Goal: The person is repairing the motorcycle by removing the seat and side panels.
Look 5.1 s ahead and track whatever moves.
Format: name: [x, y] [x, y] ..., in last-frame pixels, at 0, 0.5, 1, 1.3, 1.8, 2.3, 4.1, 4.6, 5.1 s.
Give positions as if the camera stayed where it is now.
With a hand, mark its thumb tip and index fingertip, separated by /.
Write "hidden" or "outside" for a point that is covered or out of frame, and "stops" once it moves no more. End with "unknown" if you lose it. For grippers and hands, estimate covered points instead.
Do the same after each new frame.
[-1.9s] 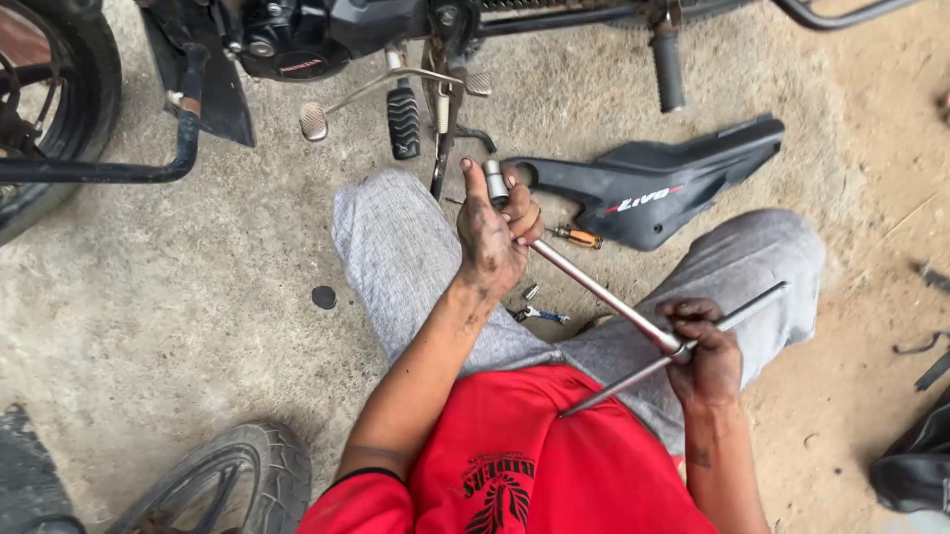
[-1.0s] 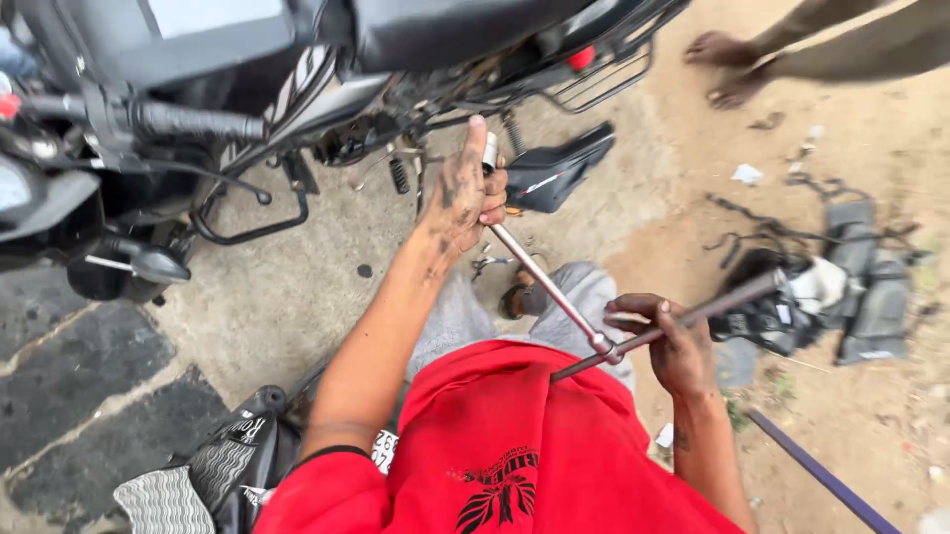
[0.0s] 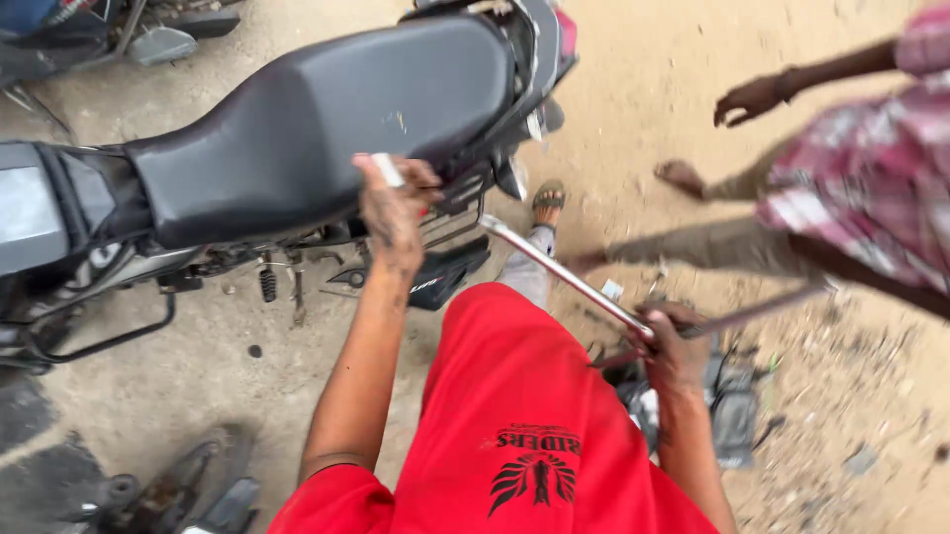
steel socket extension bar: [564, 276] outside outside outside outside outside [272, 76] [250, 60] [259, 78]
sliding T-handle bar: [710, 326] outside outside outside outside outside [231, 30] [210, 10] [189, 6]
steel socket: [387, 169] [386, 157] [385, 149] [384, 145] [388, 22] hidden [283, 122] [274, 109] [276, 132]
left hand: [351, 165]/[403, 171] [316, 51]/[320, 59] [377, 97]/[372, 124] [366, 143]/[376, 149] [361, 19]/[386, 29] outside [272, 111]/[274, 118] [262, 95]/[262, 113] outside/[181, 34]
right hand: [655, 314]/[649, 314] outside outside outside outside outside [262, 40]/[264, 69] [231, 19]/[239, 45] [216, 14]/[228, 45]

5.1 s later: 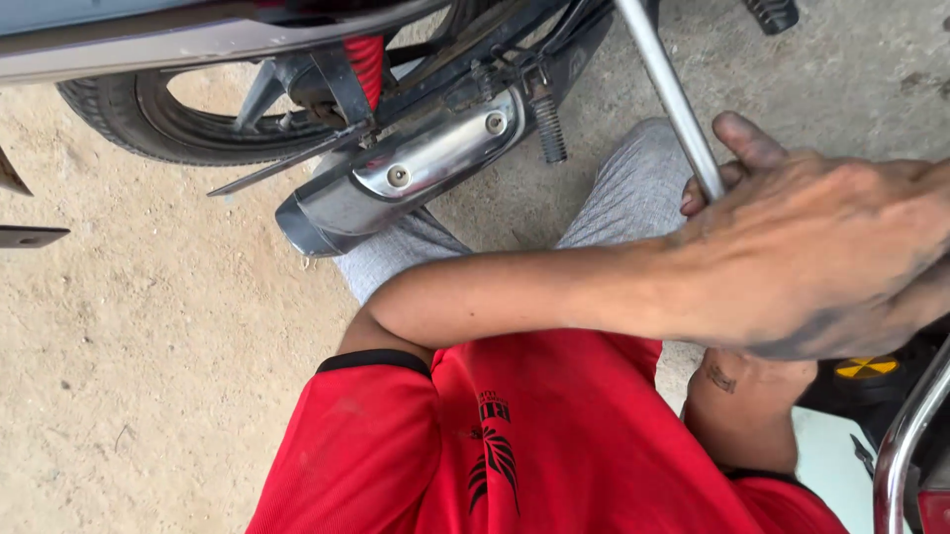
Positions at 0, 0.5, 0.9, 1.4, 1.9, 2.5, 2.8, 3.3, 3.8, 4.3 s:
steel socket extension bar: [668, 89] [672, 51] [718, 88] [686, 54] [666, 65] [629, 55] [721, 23] outside outside [753, 36]
sliding T-handle bar: [915, 227] outside outside outside [693, 268] [720, 264] [805, 227] [858, 223] outside outside
left hand: outside [888, 272]/[882, 234] outside outside outside outside/[928, 217] outside/[883, 290] [783, 460]/[778, 404] [688, 396]/[727, 368] [571, 342]/[616, 324]
right hand: [807, 237]/[765, 174] [698, 255]/[703, 178] [738, 263]/[747, 221] [673, 312]/[664, 306] [677, 228]/[653, 249] [674, 221]/[684, 248] [740, 154]/[758, 183] [813, 114]/[755, 177] unknown

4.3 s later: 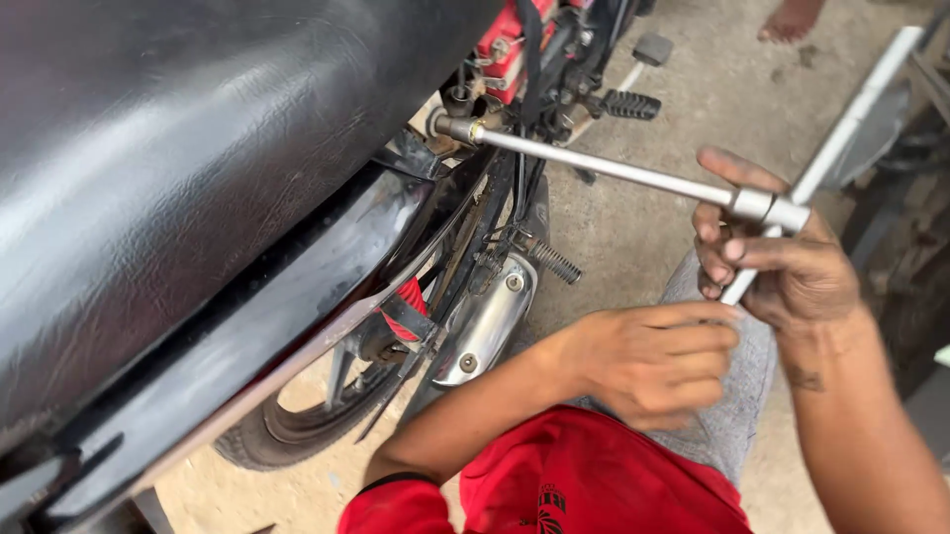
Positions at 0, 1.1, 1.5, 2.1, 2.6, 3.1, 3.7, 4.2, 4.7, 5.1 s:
steel socket extension bar: [623, 172] [596, 192] [602, 199] [590, 187] [599, 181] [584, 169] [598, 169] [605, 169] [606, 165] [591, 201]
sliding T-handle bar: [824, 160] [723, 213] [757, 266] [826, 275] [728, 304] hidden hidden hidden hidden hidden
steel socket: [456, 128] [464, 118] [470, 129] [462, 122] [451, 123] [452, 107] [459, 114] [463, 113] [464, 113] [463, 121]
left hand: [679, 419]/[696, 381] [860, 244]/[886, 154] [753, 130]/[747, 64] [610, 143]/[597, 197] [547, 128]/[592, 197] [551, 122]/[572, 182] [593, 138]/[598, 120] [614, 166]/[601, 121] [615, 161]/[588, 107] [593, 168]/[576, 139]
right hand: [765, 250]/[715, 184] [744, 392]/[729, 381] [715, 265]/[724, 231] [789, 358]/[757, 335] [722, 291]/[724, 281] [753, 213]/[693, 223] [695, 236]/[692, 205] [703, 247]/[711, 197] [726, 233]/[732, 186] [722, 250]/[711, 214]

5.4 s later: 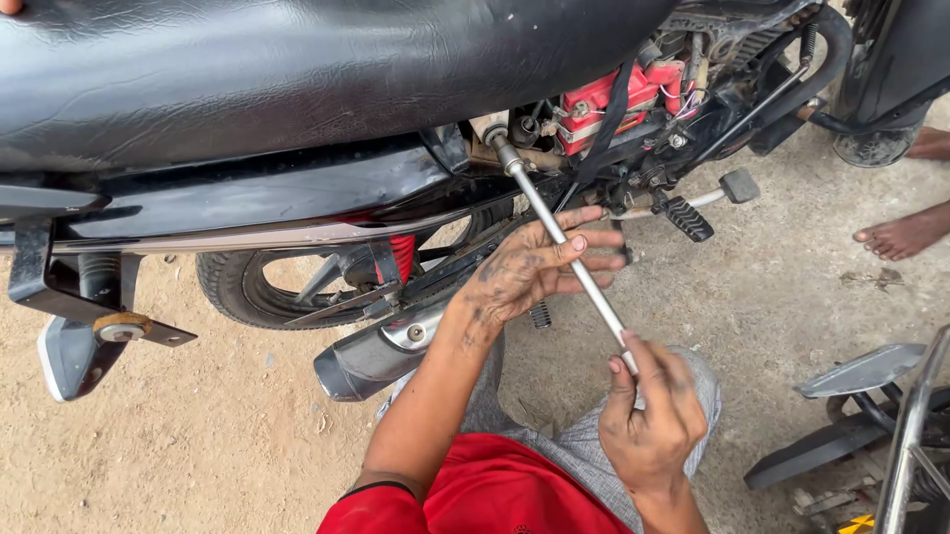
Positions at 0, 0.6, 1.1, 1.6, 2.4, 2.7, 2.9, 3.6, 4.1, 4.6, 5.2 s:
steel socket extension bar: [576, 264] [563, 264] [567, 267] [553, 271] [592, 382] [597, 428] [608, 426] [577, 334] stops
sliding T-handle bar: hidden hidden hidden hidden [618, 439] [662, 417] [624, 285] stops
steel socket: [508, 154] [504, 151] [504, 153] [503, 154] [624, 349] [627, 398] [642, 393] [602, 357] stops
black motorcycle seat: [304, 74] [304, 74] [304, 74] [304, 74] [304, 74] [304, 74] [304, 74] [304, 74] outside [395, 57] outside
small seat bolt: hidden hidden hidden hidden [633, 338] [637, 391] [652, 388] hidden hidden hidden hidden
left hand: [581, 242]/[601, 212] [569, 237]/[571, 198] [547, 220]/[549, 180] [539, 222]/[540, 197] [624, 361]/[615, 365] [616, 415]/[616, 409] [606, 410]/[609, 397] [375, 191]/[405, 188] outside outside outside
right hand: [621, 363]/[629, 335] [610, 371]/[617, 343] [629, 344]/[622, 341] [482, 129]/[509, 131] [705, 376]/[707, 370] [636, 415]/[635, 416] [644, 412]/[645, 411] [554, 336]/[544, 326] [575, 60]/[545, 97] outside/[524, 60] outside/[568, 30]

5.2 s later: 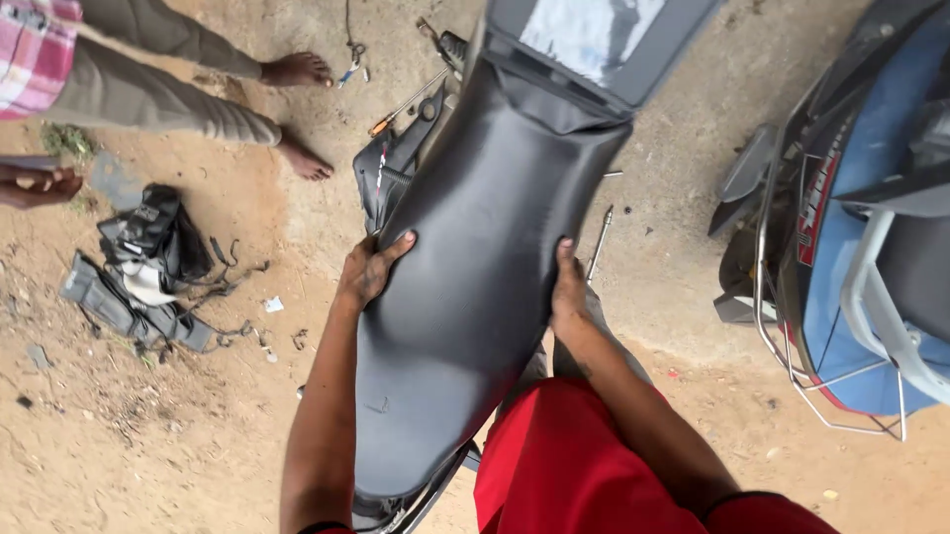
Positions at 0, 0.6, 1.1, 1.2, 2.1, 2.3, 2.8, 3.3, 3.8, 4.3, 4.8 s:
black motorcycle seat: [460, 289] [362, 422] [364, 433] [365, 429] [330, 448] [330, 448] [330, 448] [330, 448] [284, 307] [257, 323] [169, 205]
left hand: [412, 230]/[379, 229] [295, 382]/[268, 403] [285, 412]/[266, 412] [286, 412]/[267, 408] [485, 354]/[475, 339] [530, 275]/[520, 259] [522, 253]/[514, 246] [519, 238]/[513, 232] [353, 255]/[331, 248] [337, 278]/[313, 262] [520, 244]/[512, 242]
right hand: [566, 229]/[550, 239] [464, 376]/[447, 392] [434, 421]/[452, 422] [460, 414]/[469, 410] [541, 296]/[506, 280] [541, 297]/[531, 281] [531, 240]/[529, 234] [530, 238]/[529, 237] [534, 237]/[540, 230] [526, 225]/[531, 225] [527, 239]/[525, 238]

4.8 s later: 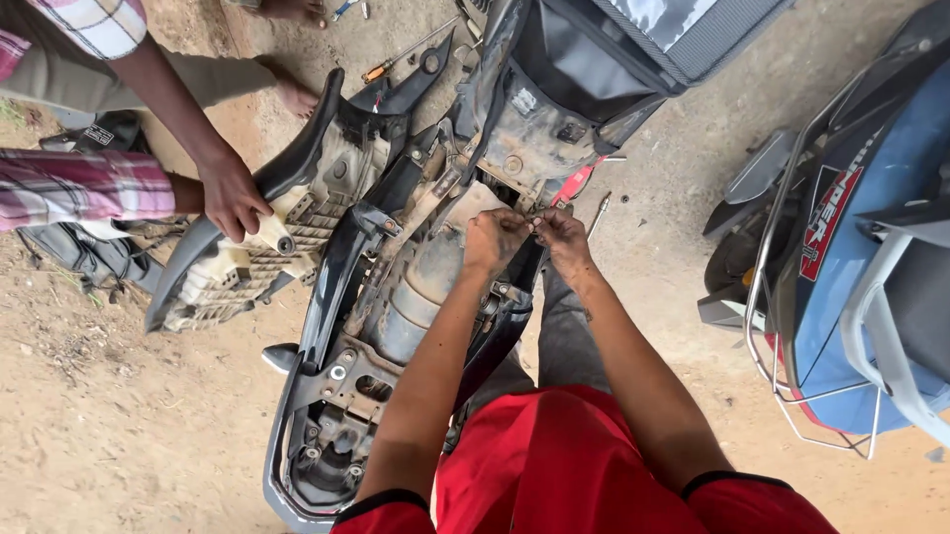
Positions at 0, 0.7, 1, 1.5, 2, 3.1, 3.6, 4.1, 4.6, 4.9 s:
left hand: [529, 225]/[520, 222] [517, 222]/[517, 206] [521, 212]/[517, 202] [479, 243]/[483, 232] [505, 247]/[499, 216] [513, 245]/[510, 223] [506, 254]/[512, 235] [501, 255]/[505, 244] [502, 256]/[508, 246] [501, 231]/[513, 215]
right hand: [536, 220]/[534, 220] [534, 223]/[533, 216] [530, 224]/[533, 212] [539, 228]/[546, 220] [522, 238]/[517, 241] [529, 239]/[529, 238] [517, 217]/[523, 218] [523, 219]/[522, 217] [521, 225]/[524, 222] [529, 229]/[530, 232]

